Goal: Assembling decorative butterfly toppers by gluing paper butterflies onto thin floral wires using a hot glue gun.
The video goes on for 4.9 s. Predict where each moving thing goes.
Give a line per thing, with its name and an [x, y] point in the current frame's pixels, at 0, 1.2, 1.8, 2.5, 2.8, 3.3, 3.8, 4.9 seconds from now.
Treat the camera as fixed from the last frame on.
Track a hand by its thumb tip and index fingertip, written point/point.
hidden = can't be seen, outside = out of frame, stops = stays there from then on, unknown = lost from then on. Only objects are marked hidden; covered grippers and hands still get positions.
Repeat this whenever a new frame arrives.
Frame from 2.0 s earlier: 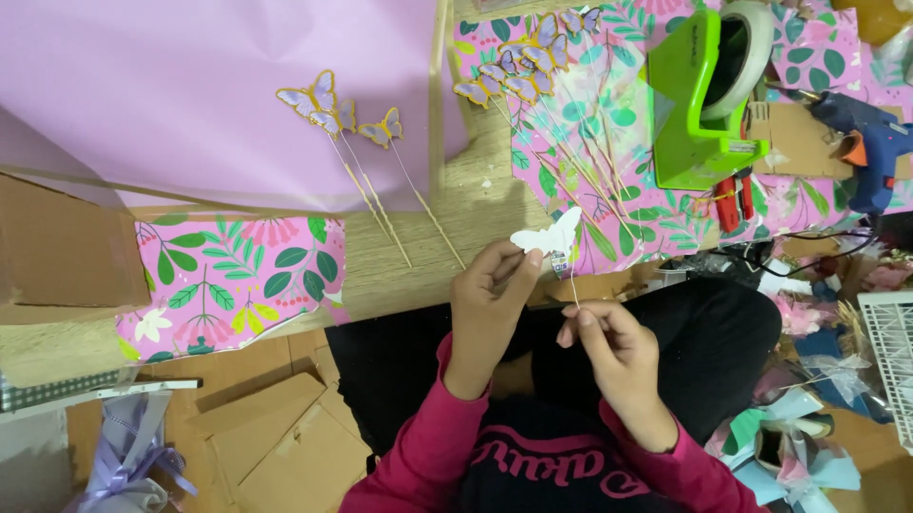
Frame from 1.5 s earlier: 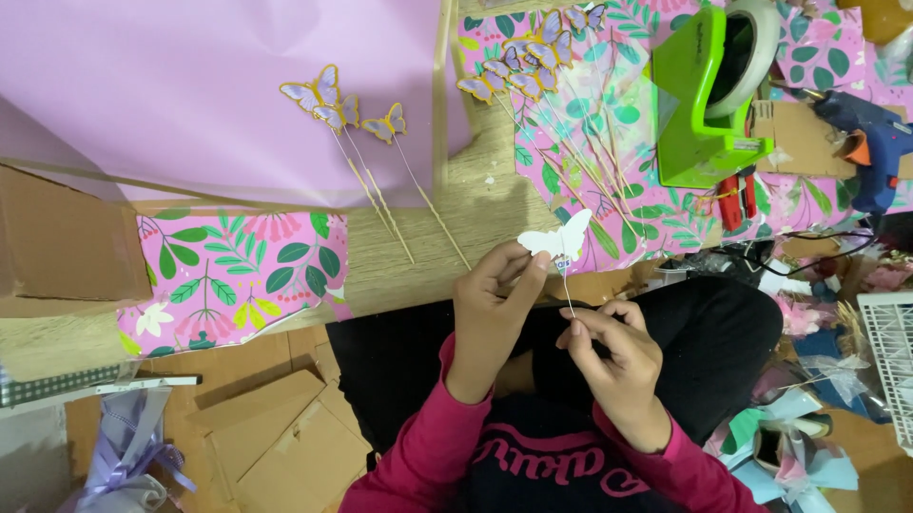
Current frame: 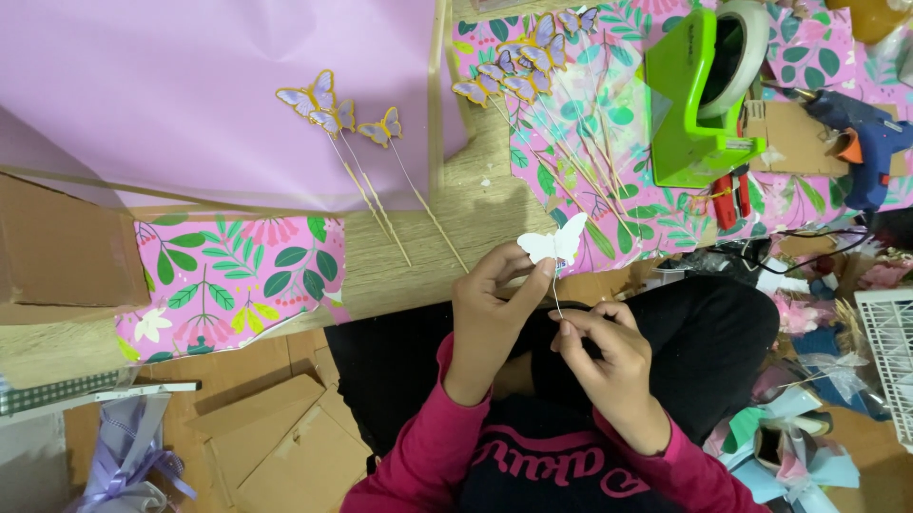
paper butterfly topper on wire: [553, 245] [551, 251] [545, 251] [548, 257] [554, 260] [581, 269] [579, 274] [585, 276]
left hand: [549, 270]/[543, 260] [550, 268]/[542, 259] [549, 267]/[540, 255] [553, 274]/[544, 259] [560, 277]/[550, 273] [583, 278]/[566, 278] [575, 287]/[566, 282] [580, 287]/[578, 286]
right hand: [560, 325]/[554, 312] [735, 122]/[732, 125] [734, 168]/[735, 185] [704, 167]/[710, 189] [723, 198]/[714, 206] [606, 300]/[608, 258] [590, 286]/[614, 227] [589, 276]/[609, 229]

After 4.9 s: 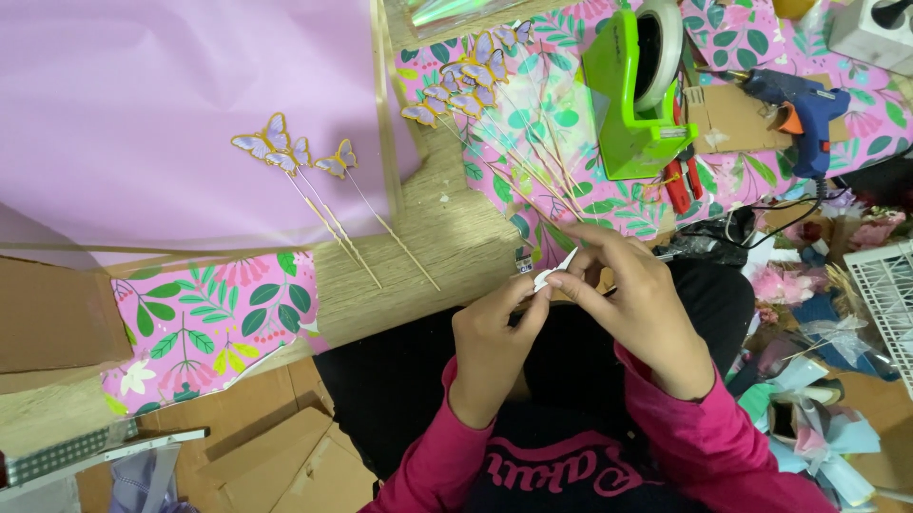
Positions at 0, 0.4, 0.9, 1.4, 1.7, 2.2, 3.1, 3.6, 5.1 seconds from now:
paper butterfly topper on wire: [551, 275] [552, 281] [547, 279] [544, 286] [547, 285] [552, 280] [577, 254] [566, 250] [541, 237]
left hand: [547, 286]/[545, 285] [550, 296]/[543, 294] [549, 295]/[541, 286] [538, 283]/[535, 296] [545, 285]/[542, 297] [546, 295]/[544, 291] [514, 284]/[515, 284] [563, 294]/[559, 284] [538, 287]/[531, 254]
right hand: [556, 274]/[566, 227] [558, 281]/[562, 253] [555, 288]/[561, 288] [576, 280]/[568, 295] [551, 294]/[555, 295] [557, 288]/[564, 292] [583, 258]/[585, 257] [574, 254]/[575, 262] [667, 148]/[677, 170]

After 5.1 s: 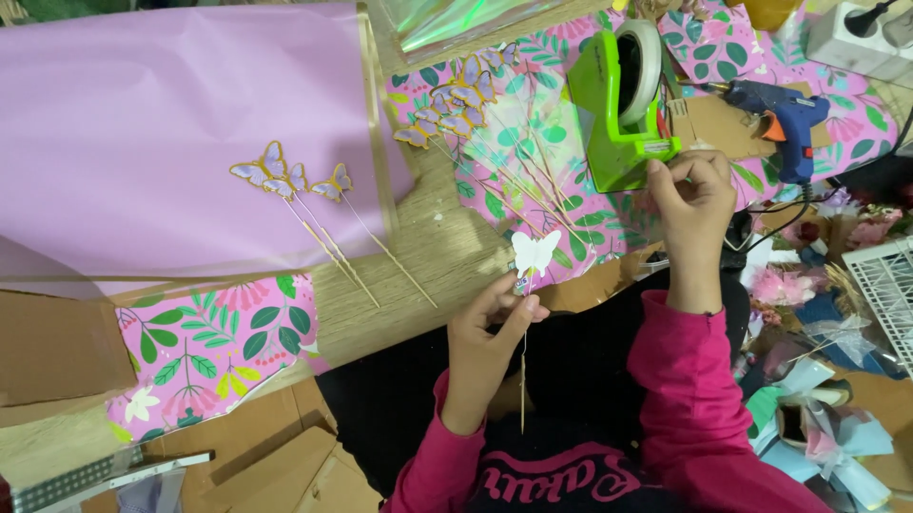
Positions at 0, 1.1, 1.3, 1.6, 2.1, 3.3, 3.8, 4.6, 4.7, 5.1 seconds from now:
paper butterfly topper on wire: [534, 254] [558, 276] [556, 277] [554, 277] [555, 276] [535, 293] [536, 298] [544, 309] stops
left hand: [532, 303]/[525, 270] [551, 330]/[548, 291] [552, 332]/[548, 296] [551, 333]/[550, 297] [554, 322]/[551, 290] [519, 295]/[526, 313] [547, 307]/[525, 272] [544, 306]/[534, 292] [542, 307]/[533, 292] [548, 311]/[541, 297]
right hand: [654, 163]/[664, 183] [586, 307]/[581, 297] [586, 304]/[576, 297] [578, 299]/[568, 293] [561, 281]/[581, 281] [594, 278]/[572, 257] [563, 292]/[558, 267] [582, 286]/[568, 261] [571, 302]/[565, 276] [571, 299]/[561, 290]

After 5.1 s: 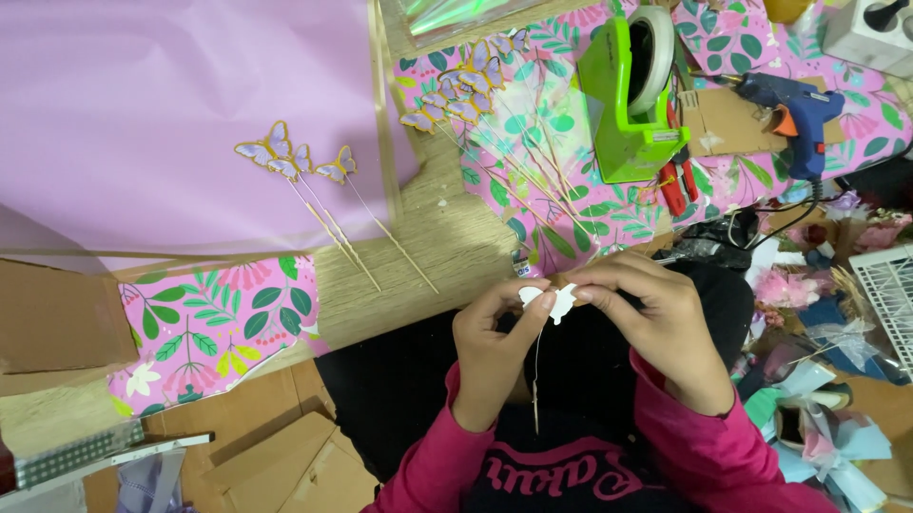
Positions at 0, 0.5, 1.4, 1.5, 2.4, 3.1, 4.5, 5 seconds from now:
paper butterfly topper on wire: [552, 301] [569, 295] [514, 245] [529, 244] [577, 191] [562, 185] [552, 203] [543, 219]
left hand: [554, 299]/[547, 285] [548, 299]/[561, 292] [510, 271]/[503, 258] [521, 267]/[516, 250] [582, 261]/[535, 199] [397, 234]/[421, 249] [419, 237]/[436, 217] [453, 229]/[470, 180]
right hand: [577, 288]/[568, 279] [591, 282]/[589, 285] [571, 337]/[572, 322] [577, 337]/[578, 322] [600, 308]/[604, 298] [584, 290]/[586, 282] [594, 293]/[585, 285] [600, 302]/[602, 290]

